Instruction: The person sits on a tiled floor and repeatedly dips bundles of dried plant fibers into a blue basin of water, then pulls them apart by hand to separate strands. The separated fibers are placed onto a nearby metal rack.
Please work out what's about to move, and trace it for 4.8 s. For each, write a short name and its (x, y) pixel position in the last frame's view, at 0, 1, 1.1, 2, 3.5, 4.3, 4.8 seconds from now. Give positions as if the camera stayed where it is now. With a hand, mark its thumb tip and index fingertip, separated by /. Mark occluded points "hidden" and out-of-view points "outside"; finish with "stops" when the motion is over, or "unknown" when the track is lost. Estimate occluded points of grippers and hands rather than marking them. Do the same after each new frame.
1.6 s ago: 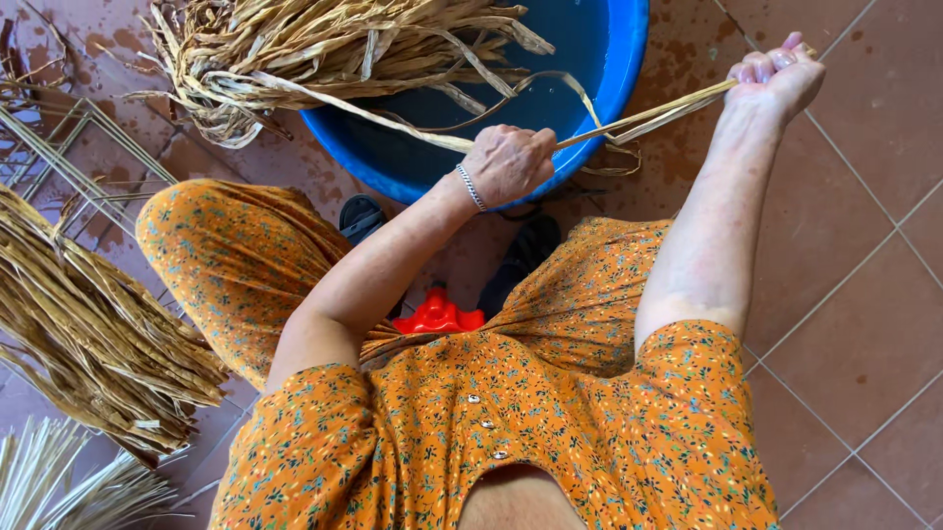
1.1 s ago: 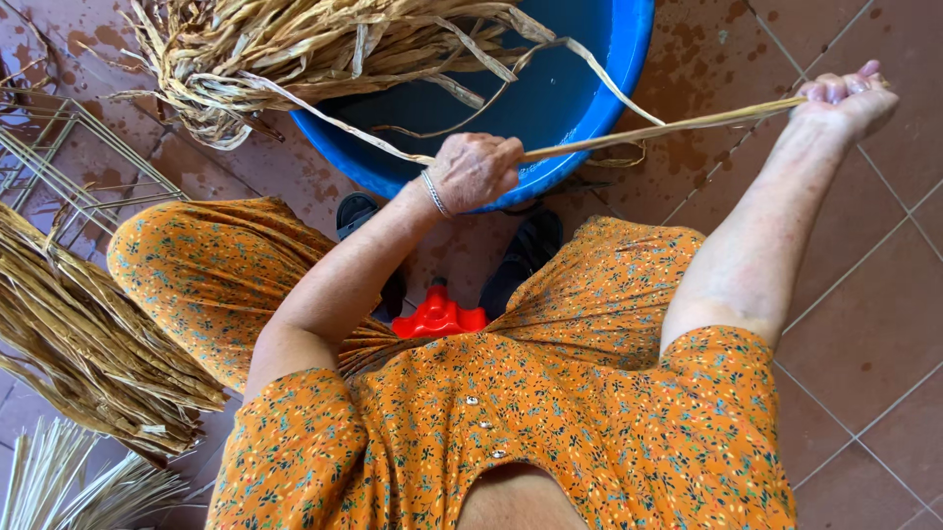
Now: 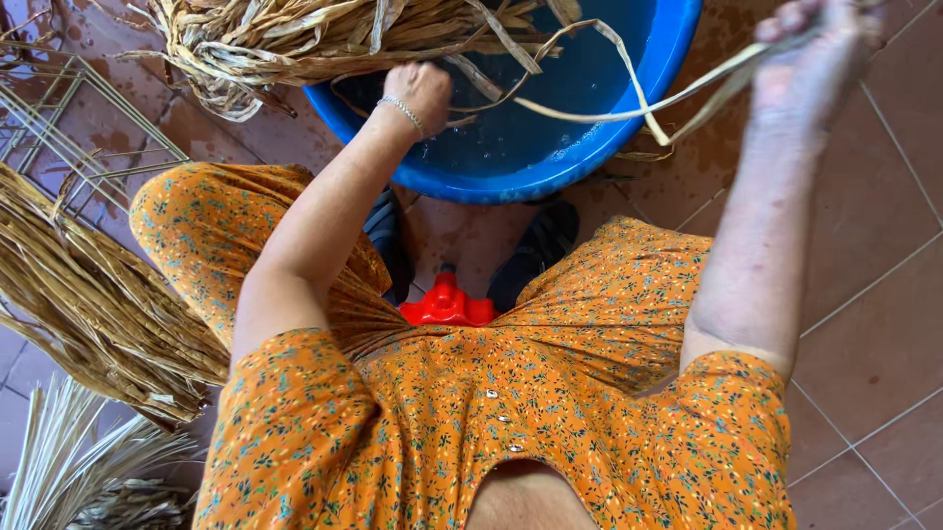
bunch of tan plant fiber strands: (656, 109) (554, 126) (551, 132) (671, 95) (618, 144) (654, 72) (672, 88)
left hand: (433, 107)/(436, 100) (552, 60)/(558, 61) (580, 47)/(582, 49) (527, 144)/(519, 144) (501, 37)/(497, 29) (641, 62)/(628, 67) (529, 139)/(519, 138)
right hand: outside (576, 38)/(562, 29) (602, 26)/(582, 19) outside (674, 4)/(674, 17) outside (918, 2)/outside

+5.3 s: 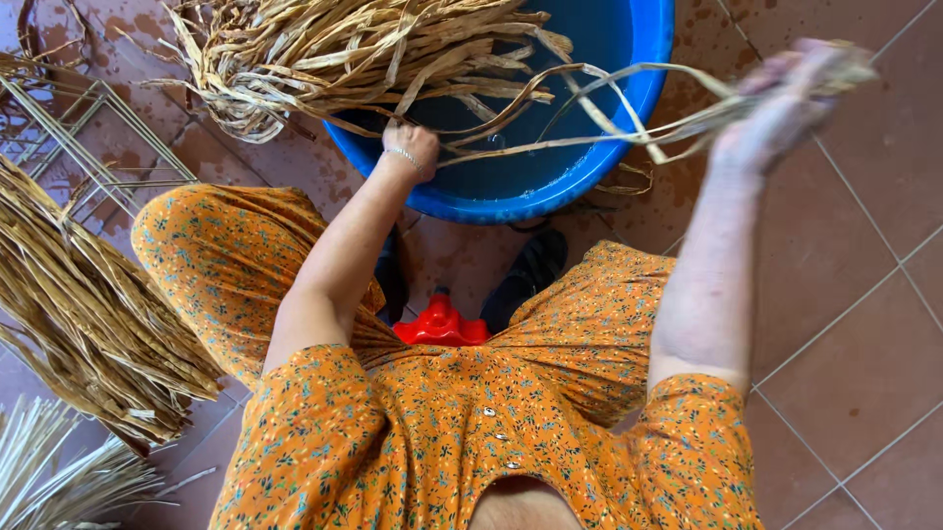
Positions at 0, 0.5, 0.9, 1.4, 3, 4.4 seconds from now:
bunch of tan plant fiber strands: (641, 132) (577, 170) (581, 155) (636, 95) hidden (608, 175)
left hand: (434, 149)/(432, 142) (471, 82)/(482, 71) (551, 112)/(554, 102) (619, 100)/(614, 116) (478, 168)/(479, 137) (514, 93)/(515, 101)
right hand: (841, 47)/(813, 47) (579, 79)/(581, 85) (590, 61)/(587, 69) (680, 38)/(659, 43) unknown

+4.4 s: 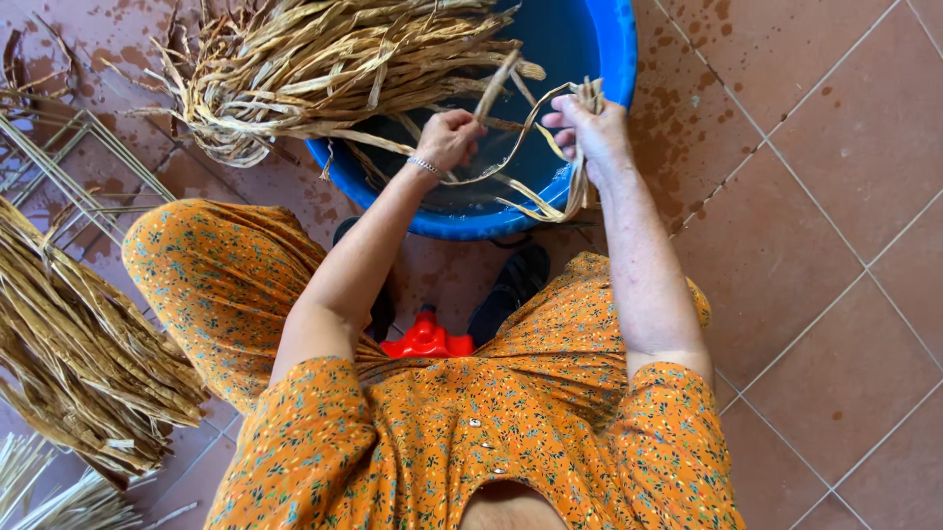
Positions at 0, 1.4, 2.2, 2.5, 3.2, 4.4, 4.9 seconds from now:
bunch of tan plant fiber strands: (572, 199) (627, 142) (620, 163) (643, 168) (582, 174) (635, 139) (650, 149)
left hand: (484, 124)/(486, 132) (558, 172)/(553, 170) (390, 172)/(384, 168) (402, 186)/(400, 178) (506, 90)/(503, 95) (562, 166)/(553, 162) (430, 173)/(428, 166)
right hand: (563, 97)/(560, 102) (805, 58)/(784, 56) (900, 155)/(887, 151) (901, 120)/(877, 118) (606, 71)/(601, 75) (851, 68)/(836, 60) (925, 133)/(911, 126)

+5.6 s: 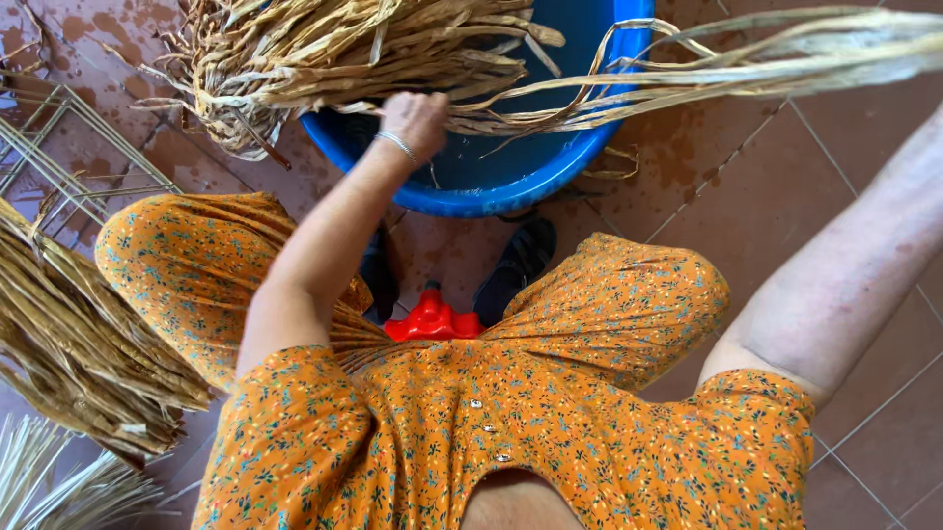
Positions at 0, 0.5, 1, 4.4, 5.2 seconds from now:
bunch of tan plant fiber strands: (685, 81) (594, 87) (527, 109) (16, 314) (95, 330)
left hand: (438, 117)/(439, 113) (462, 155)/(469, 101) (427, 168)/(423, 140) outside/(2, 316) (63, 328)/(83, 296)
right hand: outside (704, 7)/(688, 16) (451, 119)/(457, 99) unknown

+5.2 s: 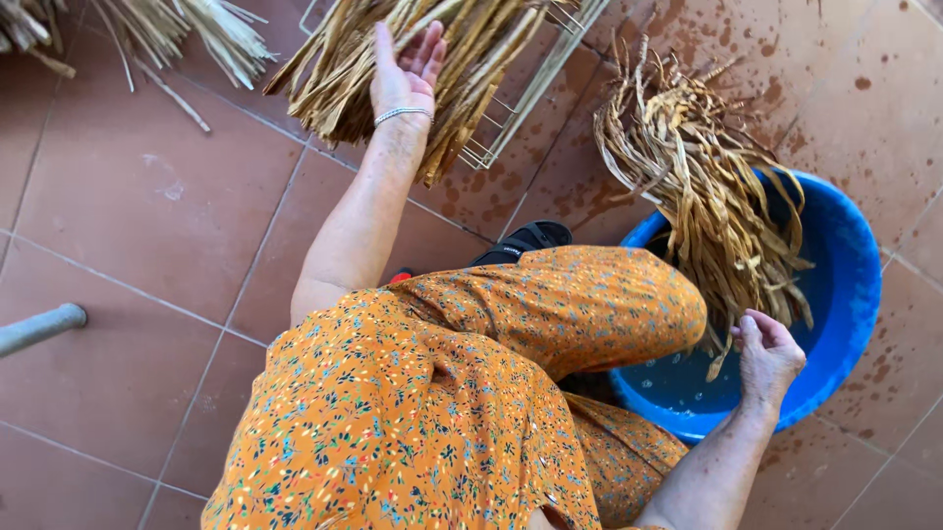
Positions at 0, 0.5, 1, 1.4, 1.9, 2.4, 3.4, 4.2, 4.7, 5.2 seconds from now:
thin bunch of tan plant fiber strands: hidden hidden hidden (625, 331) (638, 347) (638, 412) (587, 354) (622, 396) (669, 444) (644, 409)
left hand: (380, 22)/(407, 27) (582, 127)/(591, 113) (629, 354)/(629, 333) (675, 387)/(662, 395) (672, 418)/(664, 414) (629, 393)/(627, 385) (641, 345)/(643, 342) (681, 406)/(677, 400) (663, 441)/(658, 430) (614, 340)/(615, 334)
right hand: (746, 318)/(748, 312) (690, 391)/(694, 387) (645, 402)/(642, 401) (662, 388)/(648, 377) (701, 433)/(691, 419) outside/(724, 528) (641, 364)/(640, 360) (690, 399)/(687, 394) (734, 486)/(728, 474) outside

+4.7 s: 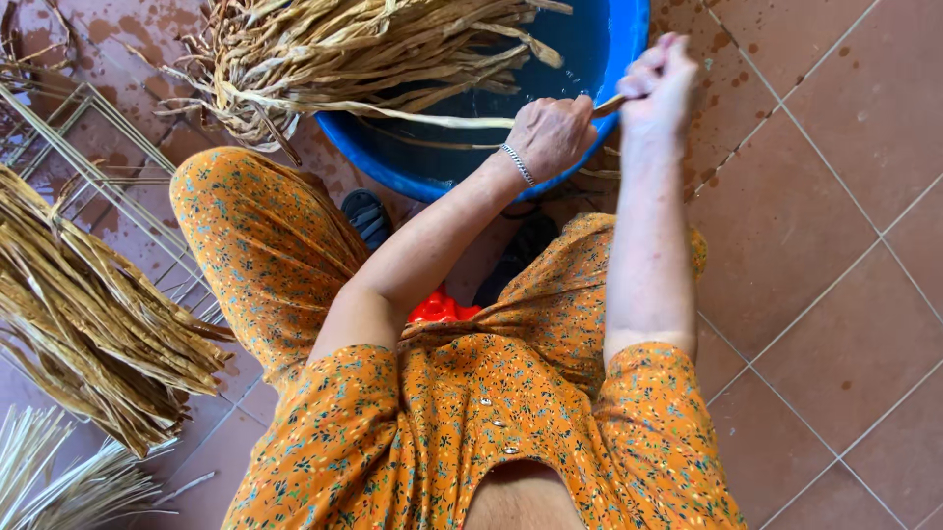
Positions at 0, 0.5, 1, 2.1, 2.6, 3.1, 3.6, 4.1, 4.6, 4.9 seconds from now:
thin bunch of tan plant fiber strands: (601, 109) (559, 126) (526, 132) (509, 152) (560, 129) (558, 128) (539, 133) (552, 160) (520, 148) (569, 143)
left hand: (585, 122)/(573, 124) (456, 151)/(449, 148) (448, 129)/(448, 122) (520, 98)/(519, 99) (548, 141)/(536, 147) (457, 158)/(450, 156) (410, 154)/(410, 144) (446, 104)/(444, 100) (531, 116)/(523, 110) (562, 142)/(550, 141)
right hand: (688, 28)/(667, 35) (811, 51)/(797, 45) (630, 38)/(608, 42) (516, 80)/(504, 82) (637, 58)/(621, 62) (774, 87)/(777, 72) (703, 26)/(682, 35) (504, 100)/(511, 107) (537, 67)/(524, 79) (643, 73)/(622, 80)

